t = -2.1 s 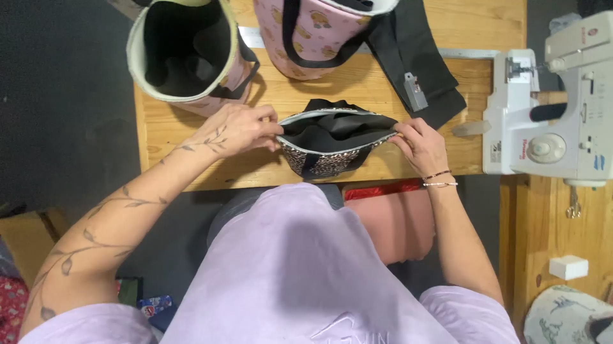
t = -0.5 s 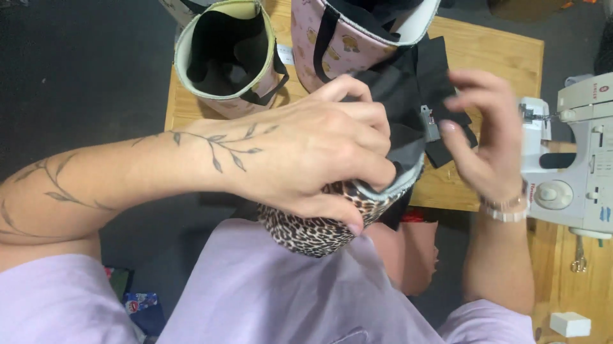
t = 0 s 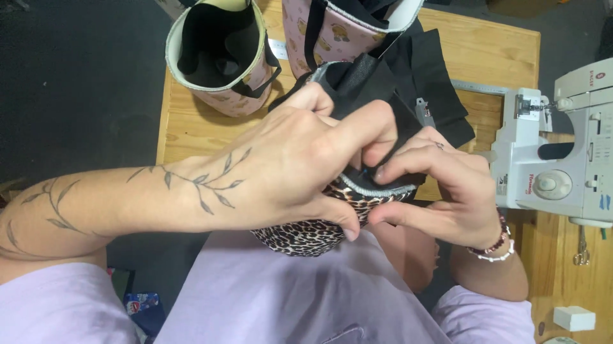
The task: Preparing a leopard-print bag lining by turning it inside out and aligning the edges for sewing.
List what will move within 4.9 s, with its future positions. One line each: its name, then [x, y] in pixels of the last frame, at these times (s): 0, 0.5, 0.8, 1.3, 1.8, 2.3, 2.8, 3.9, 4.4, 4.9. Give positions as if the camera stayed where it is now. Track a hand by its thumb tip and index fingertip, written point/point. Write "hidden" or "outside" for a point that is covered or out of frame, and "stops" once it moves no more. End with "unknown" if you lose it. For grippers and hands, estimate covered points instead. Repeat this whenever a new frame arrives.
leopard-print bag with black lining: [347, 167] [352, 166] [337, 152] [335, 130] [327, 127] [318, 147] [311, 154] [313, 156] [318, 147] [320, 144]
left hand: [365, 250]/[361, 159] [367, 230]/[354, 177] [352, 217]/[337, 188] [333, 201]/[330, 182] [303, 174]/[304, 172] [307, 194]/[302, 185] [306, 199]/[304, 201] [309, 202]/[309, 199] [296, 192]/[295, 205] [276, 189]/[275, 195]
right hand: [368, 227]/[383, 175] [382, 189]/[373, 169] [390, 180]/[369, 182] [360, 187]/[346, 175] [317, 170]/[317, 172] [349, 156]/[336, 155] [304, 145]/[299, 139] [328, 150]/[329, 148] [356, 100]/[347, 93] [375, 104]/[363, 100]

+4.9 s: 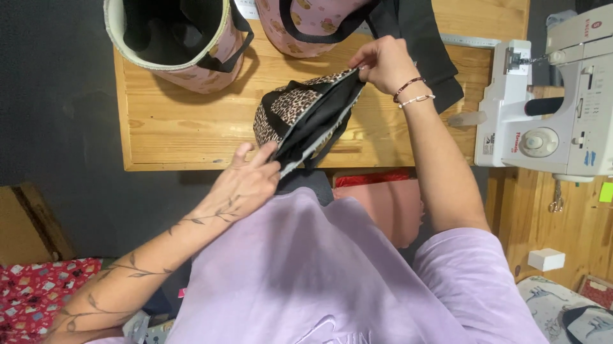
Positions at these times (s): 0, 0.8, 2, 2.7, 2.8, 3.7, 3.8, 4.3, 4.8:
leopard-print bag with black lining: [306, 122] [307, 124] [308, 107] [326, 120] [323, 120] [342, 135] [342, 135] [353, 138] [356, 138]
left hand: [264, 176]/[263, 183] [282, 168]/[282, 173] [266, 151]/[261, 162] [305, 174]/[294, 170] [292, 164]/[281, 158] [275, 177]/[235, 173] [287, 187]/[239, 182] [316, 189]/[275, 167] [319, 185]/[297, 173]
right hand: [363, 72]/[350, 68] [362, 70]/[354, 66] [368, 61]/[364, 56] [373, 72]/[376, 68] [377, 75]/[388, 70] [424, 76]/[452, 54] [421, 76]/[446, 43] [426, 67]/[430, 46] [416, 74]/[422, 56]

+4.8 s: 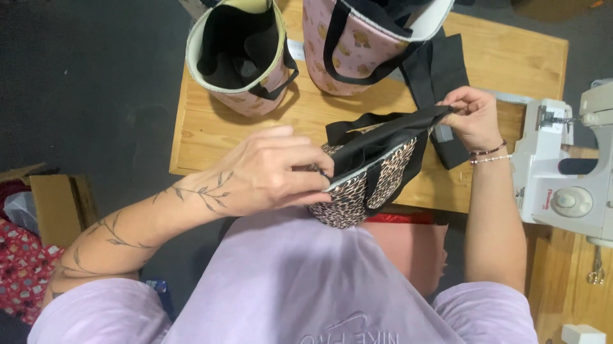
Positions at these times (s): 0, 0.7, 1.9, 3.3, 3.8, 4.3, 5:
leopard-print bag with black lining: [374, 167] [366, 151] [326, 139] [333, 141] [338, 152] [334, 152] [343, 147]
left hand: [333, 196]/[316, 184] [318, 177]/[327, 163] [324, 194]/[321, 182] [325, 185]/[323, 184] [355, 163]/[350, 152] [358, 160]/[351, 152] [352, 164]/[347, 158]
right hand: [438, 120]/[445, 105] [417, 101]/[426, 85] [326, 196]/[331, 187] [334, 195]/[336, 197] [369, 163]/[369, 162] [366, 166]/[368, 163] [357, 163]/[356, 165]

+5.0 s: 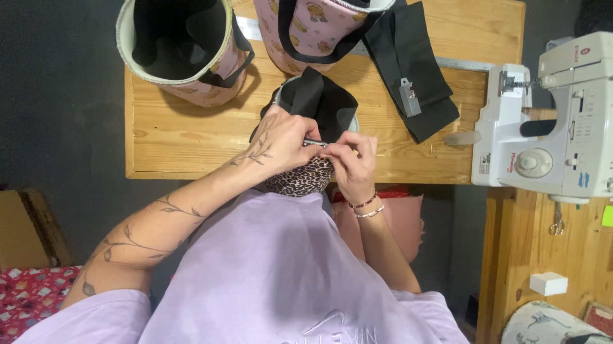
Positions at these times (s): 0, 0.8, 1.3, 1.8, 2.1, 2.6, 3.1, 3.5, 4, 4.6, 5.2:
leopard-print bag with black lining: [308, 134] [309, 130] [314, 124] [320, 154] [323, 158] [317, 166] [320, 167] [320, 169] [338, 158] [345, 152] [354, 152]
left hand: [320, 150]/[314, 145] [306, 163]/[309, 158] [316, 173]/[318, 163] [288, 150]/[291, 152] [325, 150]/[321, 150] [321, 154]/[304, 159] [303, 162]/[299, 165] [309, 157]/[300, 167] [330, 190]/[327, 188] [355, 206]/[319, 174] [320, 183]/[344, 149]
right hand: [324, 149]/[324, 151] [318, 151]/[318, 150] [325, 168]/[325, 155] [345, 201]/[337, 196] [326, 196]/[315, 182] [316, 189]/[311, 180] [302, 186]/[309, 166] [315, 218]/[320, 181] [344, 210]/[337, 172] [353, 210]/[358, 184] [369, 196]/[360, 153]

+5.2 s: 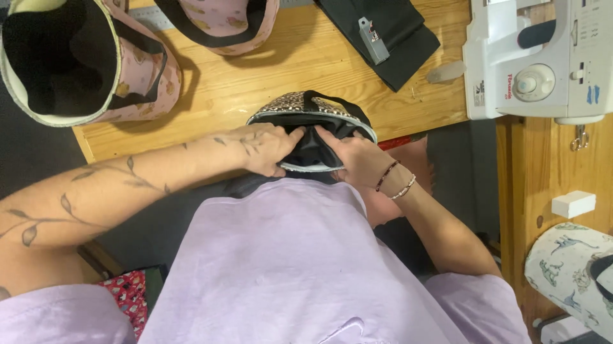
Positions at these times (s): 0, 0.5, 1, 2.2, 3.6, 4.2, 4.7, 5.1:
leopard-print bag with black lining: [312, 132] [296, 118] [307, 89] [321, 90] [365, 151] [358, 150] [363, 141] [362, 135]
left hand: [282, 175]/[301, 130] [263, 186]/[262, 150] [277, 129]/[266, 115] [322, 118]/[322, 100] [316, 173]/[334, 162] [295, 175]/[314, 192] [318, 189]/[323, 169] [330, 181]/[319, 174]
right hand: [340, 174]/[319, 130] [333, 162]/[324, 145] [346, 114]/[333, 112] [368, 102]/[359, 74] [443, 166]/[448, 159] [433, 166]/[444, 153] [431, 145]/[441, 144] [426, 165]/[447, 150]

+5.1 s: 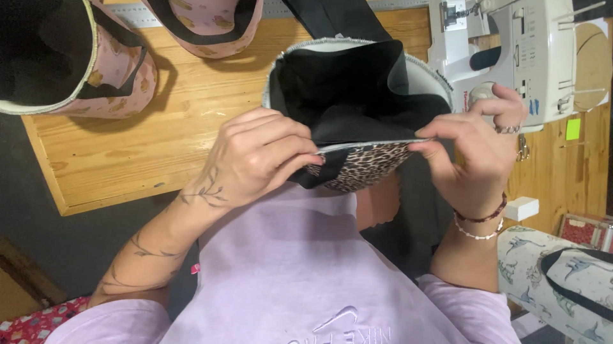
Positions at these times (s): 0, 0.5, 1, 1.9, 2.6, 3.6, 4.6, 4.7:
leopard-print bag with black lining: [352, 115] [303, 119] [296, 117] [296, 110] [301, 117] [292, 108] stops
left hand: [325, 155]/[312, 150] [274, 154]/[254, 149] [269, 148]/[262, 136] [270, 111]/[277, 116] [296, 113]/[298, 113] [305, 119]/[303, 118] [304, 122]/[299, 120] [303, 123]/[299, 121]
right hand: [410, 143]/[426, 132] [367, 150]/[376, 142] [366, 148]/[374, 141] [358, 108]/[357, 100] [382, 114]/[386, 111] [313, 137]/[317, 131] [311, 127]/[309, 128] [308, 124]/[311, 124]

